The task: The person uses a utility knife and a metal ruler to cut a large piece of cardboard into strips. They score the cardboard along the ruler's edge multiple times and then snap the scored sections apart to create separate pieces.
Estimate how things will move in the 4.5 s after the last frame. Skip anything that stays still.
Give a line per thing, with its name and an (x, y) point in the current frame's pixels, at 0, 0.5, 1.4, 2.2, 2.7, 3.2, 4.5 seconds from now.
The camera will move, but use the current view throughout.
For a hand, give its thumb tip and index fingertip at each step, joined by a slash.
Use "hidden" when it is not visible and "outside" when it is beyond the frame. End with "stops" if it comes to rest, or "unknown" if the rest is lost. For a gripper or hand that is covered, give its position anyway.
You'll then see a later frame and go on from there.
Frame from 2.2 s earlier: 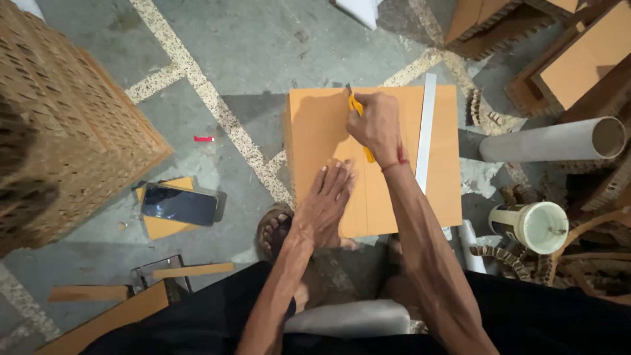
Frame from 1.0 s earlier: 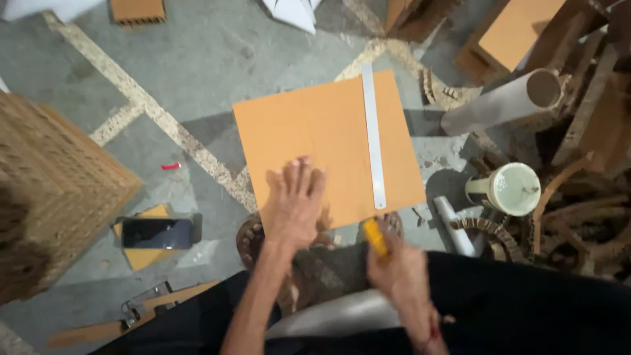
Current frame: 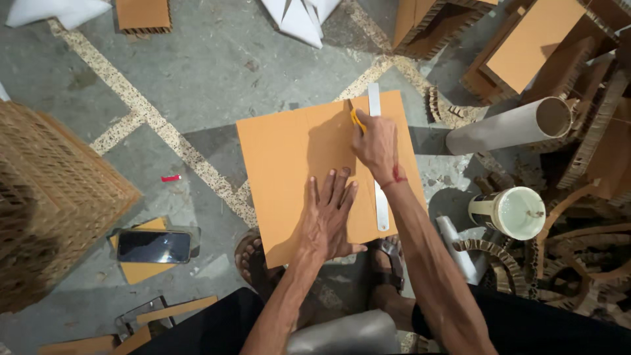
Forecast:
yellow utility knife: (360, 126) (369, 148) (384, 265) (418, 208) (424, 268) (398, 283) (383, 260)
metal ruler: (379, 157) (379, 157) (379, 157) (391, 159) (451, 201) (445, 221) (355, 186)
large scored cardboard sheet: (331, 175) (331, 175) (331, 175) (331, 175) (331, 175) (346, 170) (345, 181)
left hand: (363, 251)/(352, 181) (362, 250)/(352, 181) (359, 250)/(351, 182) (360, 260)/(349, 183) (356, 167)/(324, 112) (352, 119)/(319, 90) (339, 240)/(340, 248)
right hand: (356, 123)/(355, 115) (368, 154)/(367, 145) (380, 266)/(383, 249) (388, 206)/(427, 199) (420, 237)/(422, 245) (402, 252)/(396, 245) (365, 242)/(368, 242)

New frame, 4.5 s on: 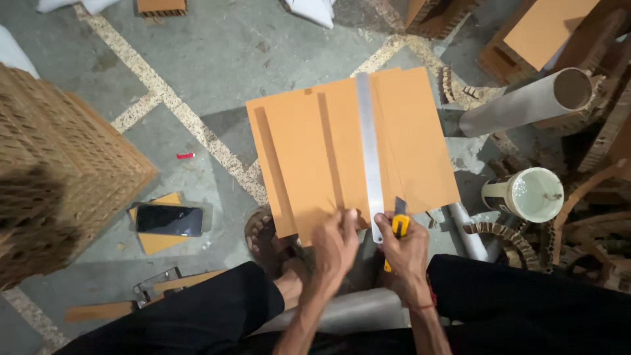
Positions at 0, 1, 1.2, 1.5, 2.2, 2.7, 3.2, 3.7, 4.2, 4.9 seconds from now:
yellow utility knife: (396, 235) (384, 219) (389, 222) (382, 213) (343, 116) (342, 120) (358, 187) (367, 242) (370, 256) (393, 245)
metal ruler: (371, 158) (346, 147) (345, 146) (349, 150) (349, 150) (349, 150) (349, 150) (349, 150) (349, 150) (352, 154)
left hand: (353, 213)/(354, 222) (355, 176)/(338, 133) (354, 175)/(335, 130) (339, 159)/(325, 128) (332, 154)/(327, 128) (334, 154)/(327, 129) (335, 160)/(325, 132) (332, 156)/(326, 132) (332, 157)/(325, 132) (350, 170)/(339, 132)
right hand: (379, 216)/(382, 217) (366, 208)/(378, 201) (372, 215)/(388, 206) (372, 205)/(378, 189) (339, 115)/(341, 101) (335, 113)/(335, 102) (350, 186)/(352, 170) (364, 242)/(364, 225) (367, 259)/(370, 239) (375, 225)/(382, 224)

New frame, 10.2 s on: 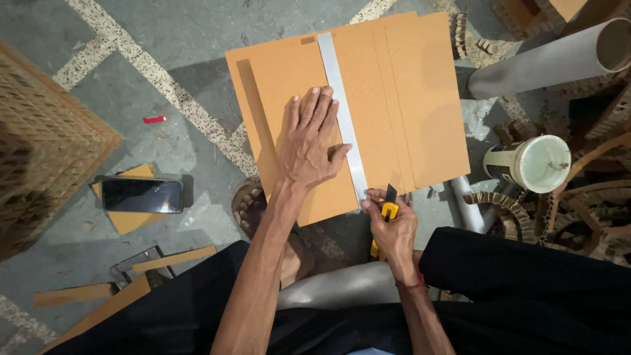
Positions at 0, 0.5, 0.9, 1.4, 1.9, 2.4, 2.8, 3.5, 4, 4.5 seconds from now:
left hand: (349, 148)/(334, 102) (348, 149)/(334, 103) (348, 149)/(333, 103) (347, 150)/(332, 103) (347, 148)/(331, 102) (349, 143)/(330, 102) (348, 146)/(327, 79) stops

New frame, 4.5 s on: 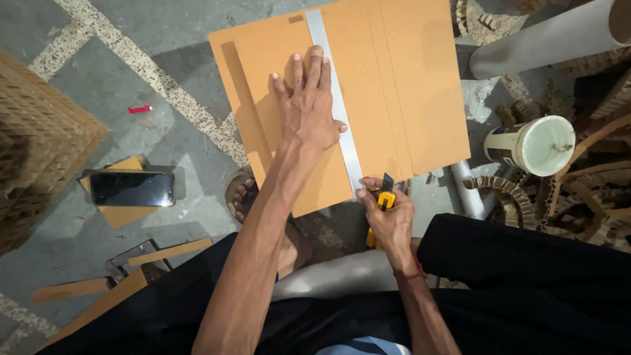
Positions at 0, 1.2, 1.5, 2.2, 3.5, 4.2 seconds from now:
yellow utility knife: (382, 209) (380, 208) (380, 208) (395, 156) (339, 44) (334, 32)
right hand: (362, 191)/(365, 182) (359, 190)/(363, 180) (360, 189)/(364, 181) (390, 135)/(392, 125) (332, 43)/(337, 25) (327, 31)/(328, 13)

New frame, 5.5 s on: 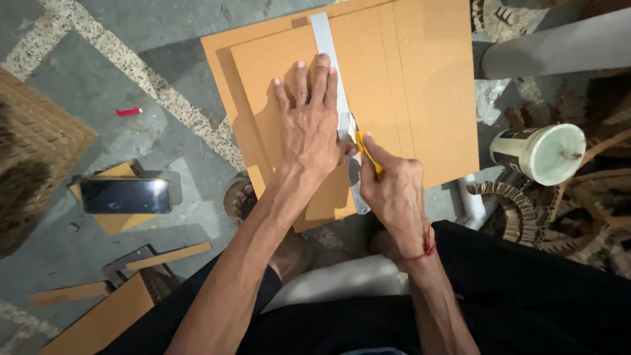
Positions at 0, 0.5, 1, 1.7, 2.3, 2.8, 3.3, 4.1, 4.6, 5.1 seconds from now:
yellow utility knife: (370, 155) (377, 192) (382, 223) (392, 224) (430, 213) (443, 194) (443, 197) (359, 44) (356, 35) (357, 24)
metal ruler: (341, 113) (341, 109) (342, 112) (342, 114) (381, 112) (401, 94) (409, 99) (410, 80) stops
large scored cardboard sheet: (359, 104) (359, 104) (359, 104) (359, 104) (359, 104) (359, 104) (364, 122) (367, 100) stops
left hand: (350, 149)/(327, 68) (353, 150)/(327, 66) (352, 149)/(327, 65) (351, 152)/(327, 69) (355, 146)/(328, 70) (352, 142)/(345, 109) (347, 203)/(353, 121) (343, 198)/(349, 112) (352, 200)/(348, 109) (368, 202)/(343, 114)
right hand: (365, 155)/(366, 136) (374, 191)/(375, 173) (383, 229)/(384, 211) (375, 223)/(393, 205) (406, 196)/(422, 198) (427, 173)/(444, 177) (433, 173)/(455, 174) (352, 45)/(361, 22) (352, 29)/(353, 10) (360, 33)/(359, 14)

